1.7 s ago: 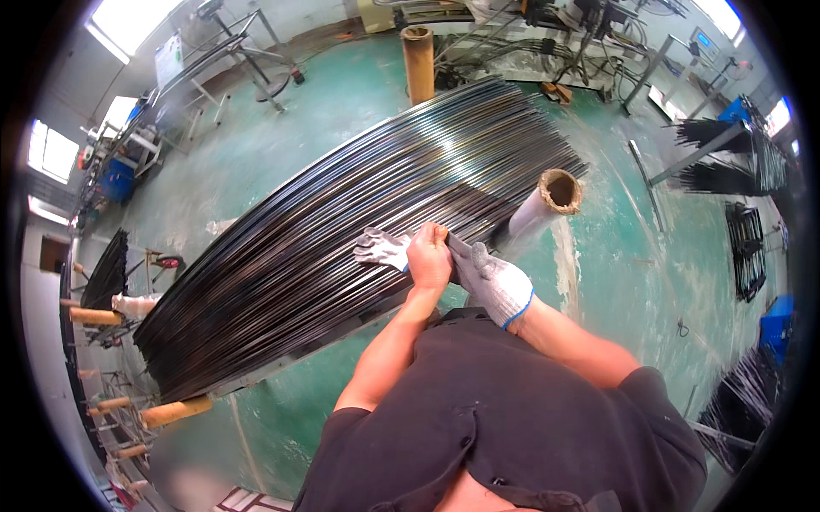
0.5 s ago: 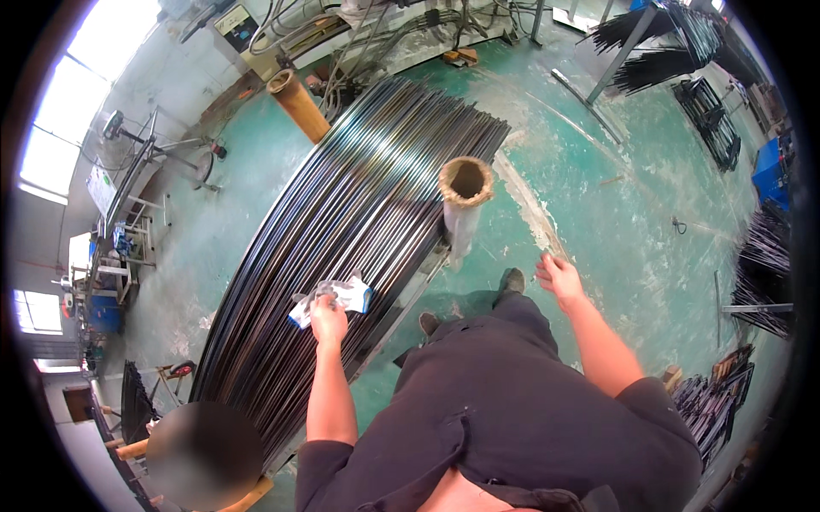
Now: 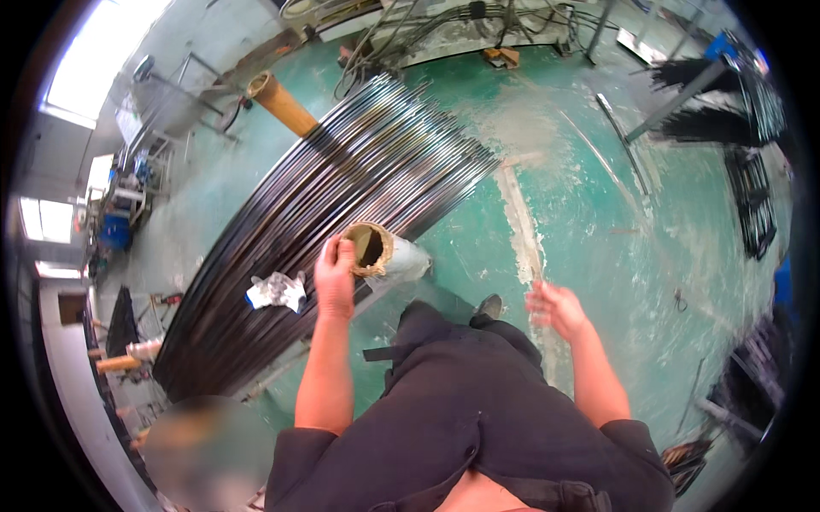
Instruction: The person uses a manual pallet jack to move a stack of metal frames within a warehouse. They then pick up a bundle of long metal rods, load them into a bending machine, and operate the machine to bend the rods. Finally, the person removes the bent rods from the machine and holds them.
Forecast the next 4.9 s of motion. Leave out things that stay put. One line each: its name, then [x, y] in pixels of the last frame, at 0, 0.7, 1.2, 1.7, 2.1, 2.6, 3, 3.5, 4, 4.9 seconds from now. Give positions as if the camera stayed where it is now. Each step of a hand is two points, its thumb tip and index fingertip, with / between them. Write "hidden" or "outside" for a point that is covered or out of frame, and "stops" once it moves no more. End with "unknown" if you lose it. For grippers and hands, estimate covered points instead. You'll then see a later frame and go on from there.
bundle of long black metal rods: hidden hidden hidden hidden hidden [325, 174] [332, 182] [390, 181] [487, 133] outside
left hand: [347, 242]/[349, 237] [377, 291]/[368, 288] [387, 350]/[388, 350] [398, 348]/[404, 354] [400, 346]/[405, 350] [394, 343]/[398, 345] [384, 324]/[384, 329] [401, 182]/[409, 183] [416, 140]/[425, 138] outside
right hand: [545, 284]/[533, 288] [457, 129]/[450, 118] [386, 123]/[375, 112] [389, 122]/[386, 119] [390, 121]/[388, 118] [383, 130]/[393, 133] [382, 144]/[398, 148] [561, 110]/[560, 103] [613, 100]/[614, 99] [563, 3]/[559, 2]

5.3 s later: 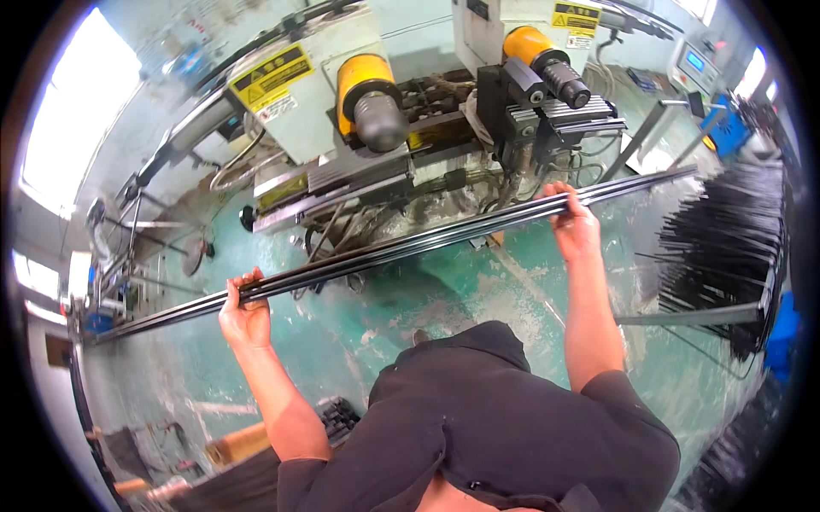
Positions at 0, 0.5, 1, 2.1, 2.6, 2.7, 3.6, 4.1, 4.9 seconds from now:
bundle of long black metal rods: [404, 247] [393, 212] [389, 196] [399, 207] [392, 212] [397, 210] [444, 178] [373, 226] [415, 194]
left hand: [226, 282]/[233, 280] [229, 253]/[232, 248] [253, 219]/[259, 214] [272, 210]/[278, 205] [260, 222]/[264, 218] [263, 219]/[266, 215] [258, 215]/[268, 209] [234, 287]/[245, 275] [214, 311]/[222, 307]
right hand: [575, 193]/[566, 186] [510, 140]/[510, 145] [497, 123]/[498, 128] [510, 126]/[513, 132] [496, 131]/[497, 141] [496, 128]/[496, 135] [493, 125]/[493, 132] [483, 127]/[491, 136] [599, 179]/[581, 188]

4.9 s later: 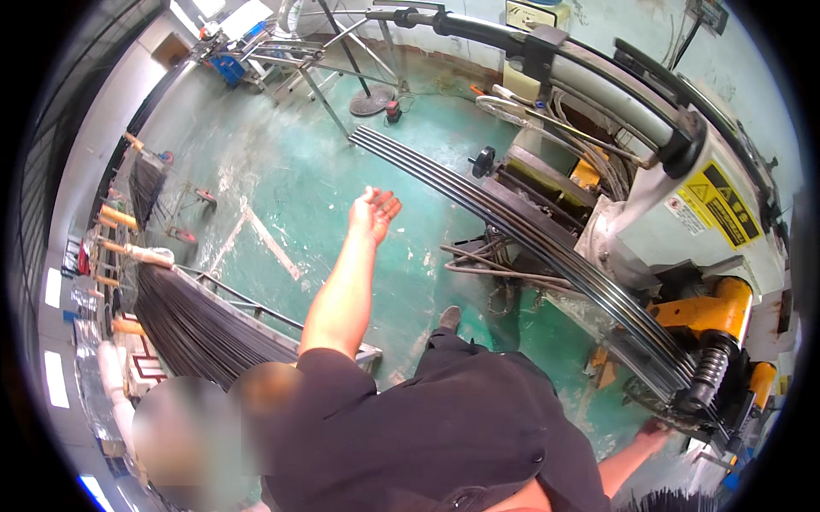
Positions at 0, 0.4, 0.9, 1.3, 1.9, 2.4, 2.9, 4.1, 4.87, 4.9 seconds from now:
bundle of long black metal rods: [596, 284] [569, 283] [555, 284] [588, 326] [613, 328] [669, 319] stops
left hand: [368, 186]/[378, 191] [357, 133]/[360, 139] [387, 134]/[391, 138] [402, 130]/[412, 141] [347, 125]/[355, 130] [429, 245]/[429, 251] [474, 294]/[472, 294] [515, 318]/[514, 315] [471, 305]/[470, 305] [471, 303]/[470, 303]
right hand: [676, 430]/[665, 421] [566, 444]/[555, 450] [558, 438]/[552, 444] [534, 434]/[537, 440] [525, 403]/[520, 409] [523, 422]/[518, 426] [567, 430]/[561, 433] [572, 423]/[564, 428] [573, 417]/[567, 421] [577, 415]/[571, 417]

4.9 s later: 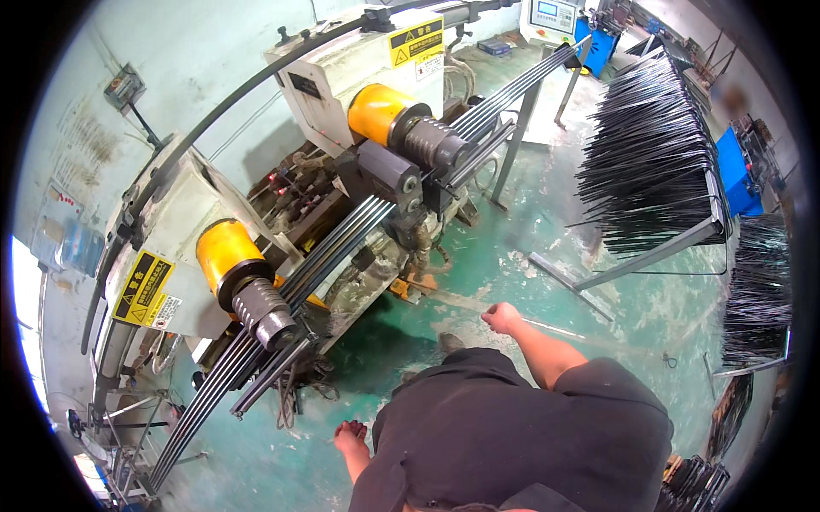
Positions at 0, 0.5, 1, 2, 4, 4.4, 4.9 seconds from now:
bundle of long black metal rods: [346, 234] [346, 234] [346, 234] [335, 259] [350, 268] [355, 267] [362, 280]
left hand: [342, 423]/[343, 422] [264, 433]/[274, 431] [106, 436]/[112, 410] unknown
right hand: [483, 318]/[488, 320] [502, 307]/[505, 310] [558, 76]/[554, 81] outside unknown

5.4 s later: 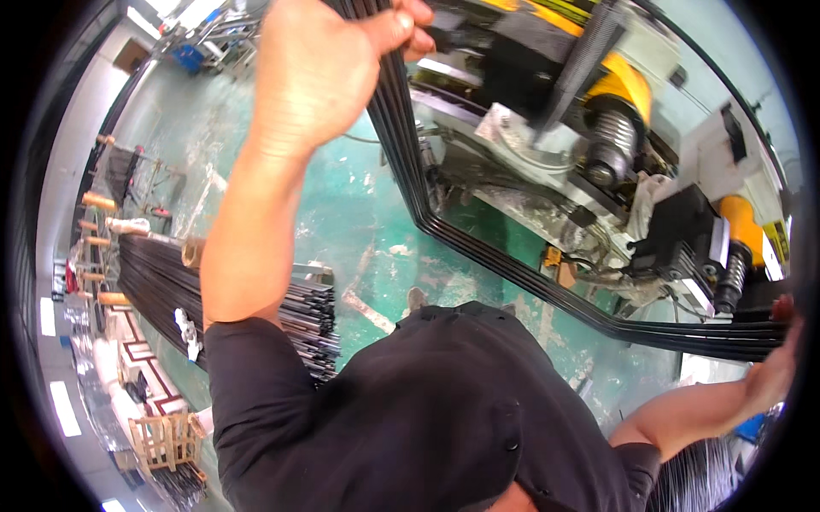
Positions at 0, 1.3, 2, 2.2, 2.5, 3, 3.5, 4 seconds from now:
bundle of long black metal rods: [512, 271] [272, 156] [281, 116] [290, 116] [290, 124] [296, 128] [292, 125] [285, 123]
left hand: [398, 10]/outside [196, 110]/[193, 106] [219, 90]/[216, 88] [228, 95]/[224, 92] [239, 101]/[238, 97] [246, 105]/[247, 101] stops
right hand: [789, 298]/[782, 291] [409, 73]/[410, 71] [373, 97]/[374, 99] [365, 113]/[367, 115] [355, 137]/[357, 139] [346, 161]/[351, 163] [331, 146]/[340, 147] [330, 146]/[337, 147]

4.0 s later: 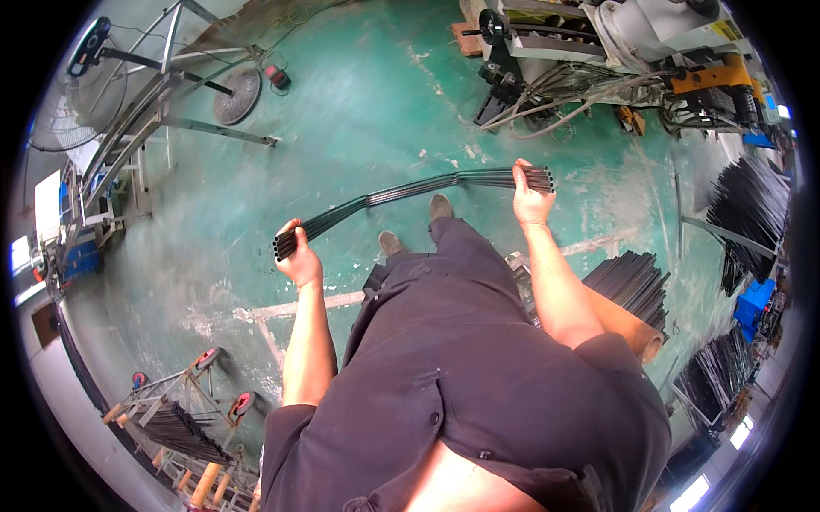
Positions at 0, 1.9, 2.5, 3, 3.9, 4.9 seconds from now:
single bent black metal rod: hidden hidden [407, 186] [408, 186] [418, 186] [431, 137]
left hand: [299, 227]/[295, 221] [303, 227]/[296, 220] [307, 228]/[300, 221] [309, 228]/[302, 221] [321, 239]/[317, 235] [336, 244]/[332, 241]
right hand: [517, 167]/[520, 162] [525, 169]/[530, 163] [550, 153]/[553, 150] [552, 135]/[551, 133] [478, 36]/[483, 32] [424, 9]/[435, 5]

